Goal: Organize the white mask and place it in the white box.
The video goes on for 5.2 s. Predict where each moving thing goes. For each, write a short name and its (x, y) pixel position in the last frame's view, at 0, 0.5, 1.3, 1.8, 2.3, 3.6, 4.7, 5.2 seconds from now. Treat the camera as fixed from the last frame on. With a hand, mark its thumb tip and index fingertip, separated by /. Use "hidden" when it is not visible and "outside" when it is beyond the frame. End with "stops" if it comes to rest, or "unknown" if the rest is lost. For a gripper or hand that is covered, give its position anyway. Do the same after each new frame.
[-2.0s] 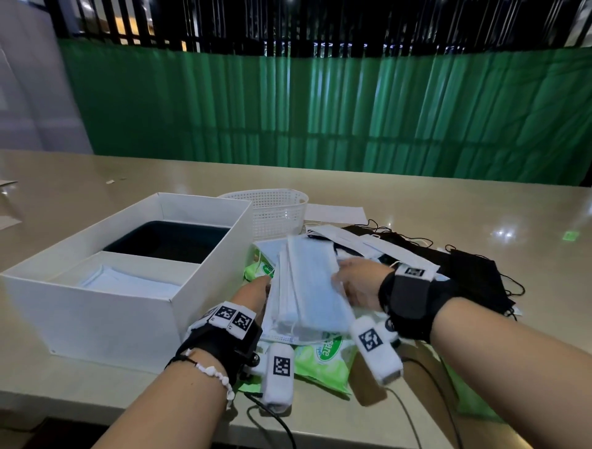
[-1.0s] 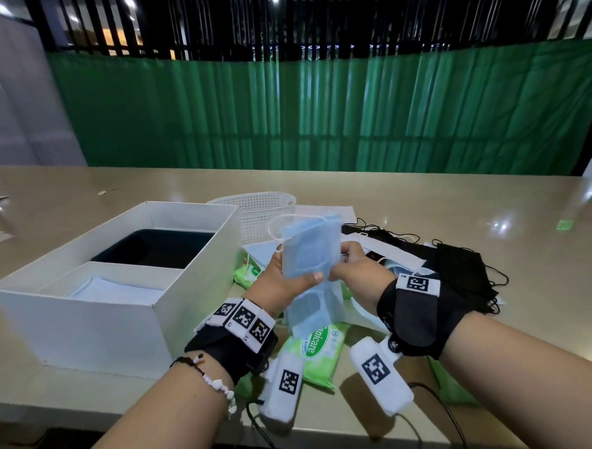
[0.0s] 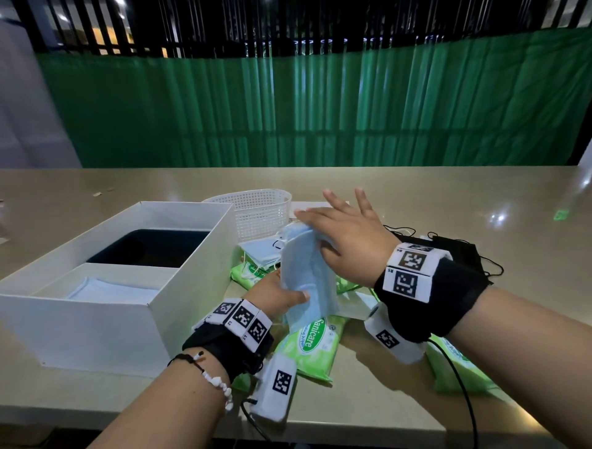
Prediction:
stack of light blue masks: (308, 276) (310, 273) (226, 179) (75, 244) (108, 267) (120, 283) (131, 292) (135, 295)
left hand: (314, 296)/(307, 284) (308, 299)/(303, 286) (184, 202)/(188, 176) outside (52, 240)/(48, 241) (81, 272)/(78, 241) (107, 280)/(93, 295) (113, 289)/(93, 303)
right hand: (321, 234)/(293, 199) (327, 233)/(298, 203) (292, 183)/(293, 170) (198, 261)/(192, 234) (186, 271)/(176, 257) (185, 280)/(169, 255) (185, 280)/(169, 256) (190, 286)/(173, 257)

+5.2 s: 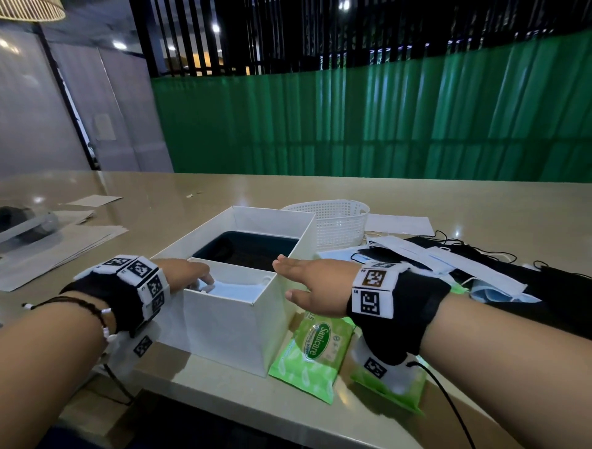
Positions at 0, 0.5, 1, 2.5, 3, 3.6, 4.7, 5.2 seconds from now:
stack of light blue masks: (342, 255) (342, 255) (342, 255) (388, 194) (429, 269) (429, 303) (422, 320) (422, 304)
left hand: (215, 283)/(197, 293) (313, 240)/(310, 252) (392, 220)/(384, 212) (365, 187)/(367, 189) (401, 210)/(400, 211) (434, 314)/(418, 278) (426, 306)/(422, 286) (423, 323)/(420, 297)
right hand: (285, 290)/(269, 261) (365, 283)/(355, 270) (450, 306)/(454, 313) (472, 340)/(488, 296) (451, 237)/(435, 241) (423, 316)/(412, 283) (417, 305)/(408, 276) (414, 314)/(406, 292)

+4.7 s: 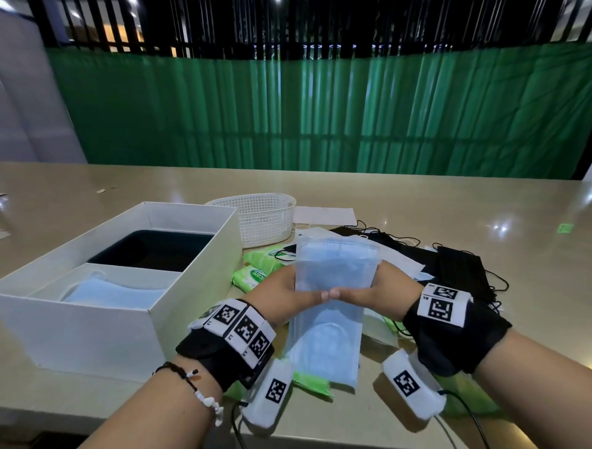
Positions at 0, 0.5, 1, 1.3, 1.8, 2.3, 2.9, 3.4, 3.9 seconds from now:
stack of light blue masks: (330, 307) (331, 292) (330, 274) (280, 211) (225, 198) (95, 238) (100, 249) (119, 286) (128, 295)
left hand: (335, 294)/(334, 275) (333, 310)/(333, 285) (316, 288)/(320, 287) (290, 228)/(289, 226) (157, 154)/(138, 138) (18, 238)/(14, 210) (31, 240)/(49, 199) (69, 289)/(97, 254) (108, 268)/(113, 253)
right hand: (326, 293)/(321, 266) (323, 302)/(320, 281) (320, 306)/(319, 290) (317, 251)/(312, 254) (270, 220)/(269, 215) (173, 251)/(180, 215) (154, 314)/(171, 305) (150, 310)/(164, 303) (149, 310)/(162, 304)

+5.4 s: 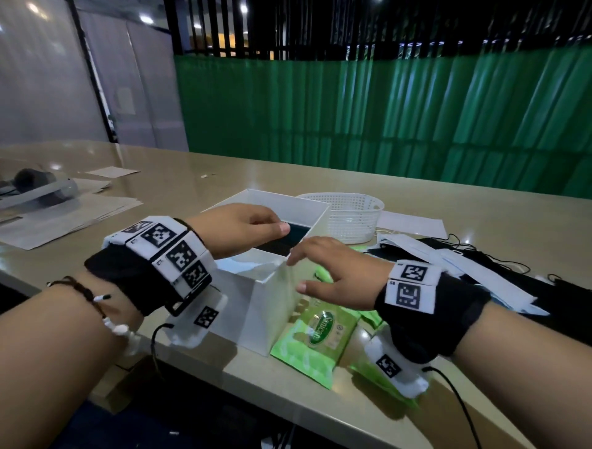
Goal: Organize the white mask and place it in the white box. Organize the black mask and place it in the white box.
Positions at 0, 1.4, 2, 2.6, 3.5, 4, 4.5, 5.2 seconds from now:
single light blue mask: hidden (428, 325) (414, 236) (400, 270) (377, 266) stops
stack of black masks: (569, 304) (565, 332) (568, 331) (562, 334) (582, 328) (571, 340) (553, 356) (529, 315)
left hand: (287, 224)/(285, 233) (390, 295)/(389, 296) (385, 206)/(390, 206) (411, 264)/(389, 233) (529, 321)/(473, 299) (512, 318)/(483, 311) (534, 338)/(505, 335) (488, 303)/(498, 291)
right hand: (291, 284)/(282, 261) (586, 345)/outside (535, 340)/(565, 302) (544, 305)/(577, 310) outside outside (579, 382)/(591, 394) (529, 289)/(522, 269)

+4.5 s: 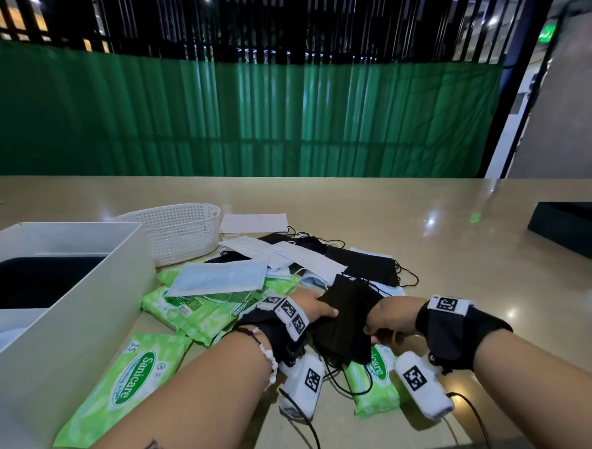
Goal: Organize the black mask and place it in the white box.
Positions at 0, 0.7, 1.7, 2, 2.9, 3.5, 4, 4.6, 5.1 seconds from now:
stack of black masks: (344, 319) (310, 297) (290, 295) (270, 304) (283, 343) (283, 353) (282, 350) (285, 341) (284, 343)
left hand: (337, 307)/(323, 310) (292, 292)/(296, 279) (279, 303)/(277, 289) (271, 318)/(278, 305) (260, 317)/(258, 299) (245, 321)/(259, 298) (256, 322)/(264, 304) (255, 329)/(262, 301) (253, 329)/(264, 304)
right hand: (368, 331)/(372, 338) (316, 271)/(313, 253) (313, 326)/(319, 322) (304, 313)/(308, 311) (300, 327)/(315, 324) (301, 339)/(311, 336) (296, 334)/(307, 333) (304, 326)/(304, 312) (305, 326)/(304, 315)

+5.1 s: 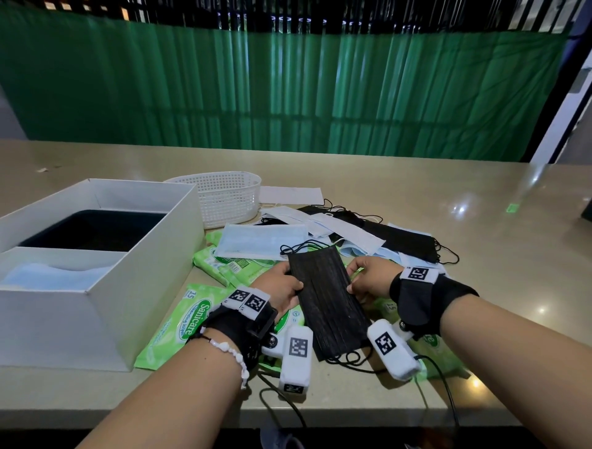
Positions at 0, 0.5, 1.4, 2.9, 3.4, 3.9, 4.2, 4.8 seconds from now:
stack of black masks: (328, 302) (344, 265) (293, 182) (99, 222) (93, 231) (86, 228) stops
left hand: (298, 288)/(307, 267) (323, 248)/(338, 233) (272, 177)/(282, 166) (94, 213)/(96, 227) (9, 218)/(5, 220) (73, 208)/(67, 211) (124, 119)/(123, 126) (268, 210)/(263, 216)
right hand: (347, 289)/(348, 279) (350, 269)/(346, 254) (306, 202)/(303, 201) (128, 240)/(136, 248) (138, 239)/(136, 250) (135, 240)/(132, 250) (145, 247)/(137, 234) (356, 230)/(363, 235)

